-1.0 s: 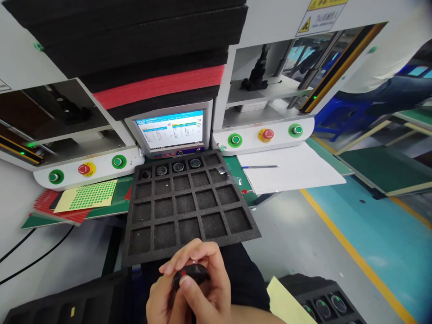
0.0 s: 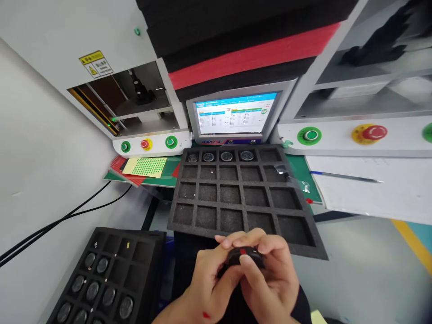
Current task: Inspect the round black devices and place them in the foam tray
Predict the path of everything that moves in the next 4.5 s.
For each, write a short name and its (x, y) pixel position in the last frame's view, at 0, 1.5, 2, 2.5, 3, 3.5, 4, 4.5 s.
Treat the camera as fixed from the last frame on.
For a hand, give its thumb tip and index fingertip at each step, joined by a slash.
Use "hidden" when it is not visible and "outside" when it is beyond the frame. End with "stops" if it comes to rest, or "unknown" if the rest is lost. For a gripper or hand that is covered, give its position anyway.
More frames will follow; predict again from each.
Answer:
round black smartwatch body with silver rim: (244, 257) (212, 182) stops
round black smartwatch body: (103, 265) (103, 265) (101, 264) (100, 264) (149, 236) (223, 245) (233, 245) (231, 243)
clear protective film: hidden hidden hidden hidden hidden (231, 241) (235, 255) (297, 213)
left hand: (241, 260)/(251, 255) (215, 207)/(227, 200) (111, 251)/(113, 255) (105, 262)/(103, 269) (145, 235)/(153, 236) (231, 250)/(235, 246) (248, 259)/(242, 239) (236, 246)/(238, 238)

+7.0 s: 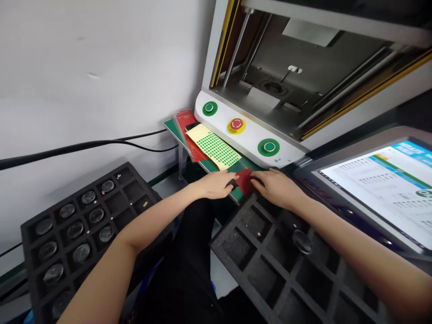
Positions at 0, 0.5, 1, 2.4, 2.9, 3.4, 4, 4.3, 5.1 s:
round black smartwatch body: (232, 184) (224, 180) (219, 179) (218, 176) (274, 234) hidden hidden hidden hidden
small red sticker: hidden (232, 177) (228, 174) hidden hidden hidden hidden hidden outside
left hand: (231, 186)/(239, 180) (223, 184)/(234, 176) (220, 183)/(227, 176) (219, 180)/(226, 177) (283, 232)/(275, 230) unknown
right hand: (249, 181)/(248, 179) (241, 177)/(235, 175) (235, 177)/(226, 176) (228, 174)/(229, 175) outside unknown

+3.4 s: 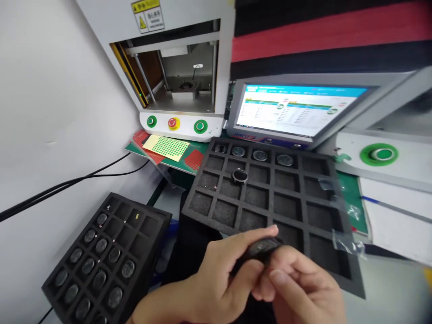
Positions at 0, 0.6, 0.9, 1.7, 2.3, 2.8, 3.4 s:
round black smartwatch body: (263, 248) (287, 276) (286, 276) (280, 277) (270, 252) (275, 253) (286, 268)
small red sticker: hidden hidden (300, 287) (273, 255) (259, 239) (271, 247) hidden
left hand: (262, 263)/(275, 231) outside/(295, 252) outside/(287, 254) outside/(290, 254) (260, 234)/(285, 256) (278, 265)/(283, 269) (268, 271)/(292, 263)
right hand: (267, 268)/(273, 284) (309, 281)/(304, 299) (301, 280)/(303, 302) (289, 282)/(287, 289) (292, 251)/(279, 227) (268, 248)/(259, 242) (278, 257)/(284, 267)

